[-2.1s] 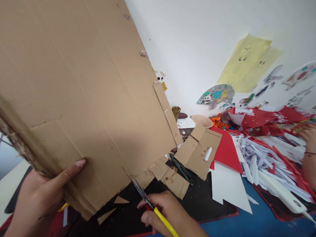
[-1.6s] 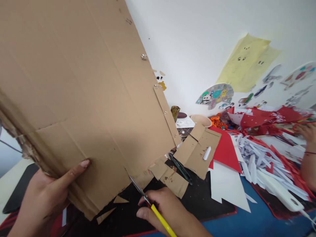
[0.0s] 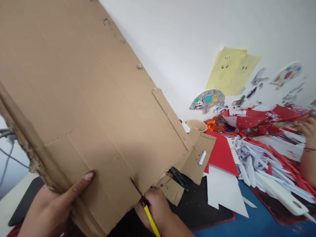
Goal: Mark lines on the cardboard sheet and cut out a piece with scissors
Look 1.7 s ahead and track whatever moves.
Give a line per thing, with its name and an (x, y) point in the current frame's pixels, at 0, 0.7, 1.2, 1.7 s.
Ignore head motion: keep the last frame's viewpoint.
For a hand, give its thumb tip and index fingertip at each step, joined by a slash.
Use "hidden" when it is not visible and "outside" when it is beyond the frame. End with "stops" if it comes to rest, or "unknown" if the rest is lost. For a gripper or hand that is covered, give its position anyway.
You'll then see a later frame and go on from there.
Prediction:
large brown cardboard sheet: (85, 99) (97, 106) (88, 109) (89, 108)
scissors with yellow and red handles: (144, 201) (146, 210) (146, 206) (142, 210)
left hand: (93, 171)/(86, 166) (102, 175)/(99, 170) (102, 185)/(99, 176) (95, 180)/(93, 174)
right hand: (129, 206)/(137, 211) (127, 212)/(128, 203) (126, 211)/(128, 209) (128, 211)/(125, 215)

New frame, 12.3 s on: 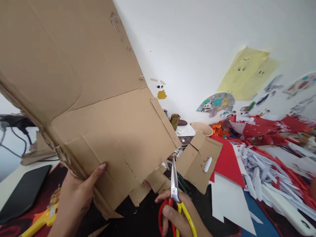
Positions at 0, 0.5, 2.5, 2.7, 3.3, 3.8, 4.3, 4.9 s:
large brown cardboard sheet: (102, 101) (94, 94) hidden (96, 92) (96, 91) (101, 92) (103, 95) (104, 95)
scissors with yellow and red handles: (175, 197) (162, 185) (158, 189) (156, 195) (150, 204) (132, 204) (124, 208) (126, 204)
right hand: (163, 204)/(157, 199) (148, 179)/(151, 185) (148, 202)/(140, 189) (148, 215)/(138, 198) (135, 228)/(133, 214) (117, 210)/(111, 219) (105, 232)/(106, 229) (118, 220)/(110, 217)

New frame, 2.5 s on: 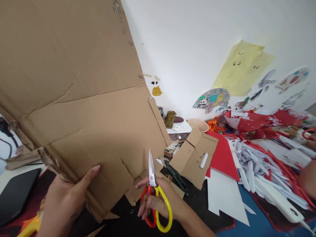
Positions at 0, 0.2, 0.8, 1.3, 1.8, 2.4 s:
large brown cardboard sheet: hidden (81, 88) (81, 87) (88, 89) (90, 91) (91, 92)
scissors with yellow and red handles: (153, 188) (151, 195) (145, 204) (125, 207) (117, 211) (119, 206)
right hand: (142, 203)/(135, 189) (142, 217)/(132, 198) (128, 232)/(128, 216) (107, 216)/(103, 224) outside/(98, 233) (109, 225)/(103, 220)

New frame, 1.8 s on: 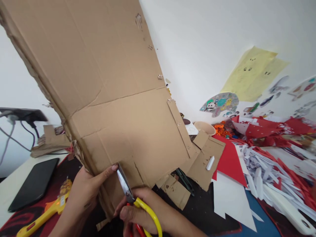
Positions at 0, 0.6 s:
right hand: (116, 220)/(115, 218) (128, 209)/(117, 208)

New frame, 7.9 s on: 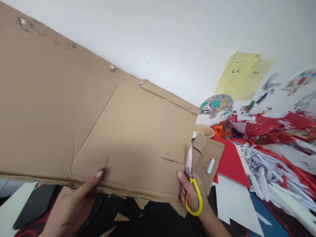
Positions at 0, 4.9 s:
large brown cardboard sheet: (86, 122) (99, 130)
scissors with yellow and red handles: (190, 179) (160, 187)
right hand: (178, 171)/(183, 186) (154, 170)/(150, 173)

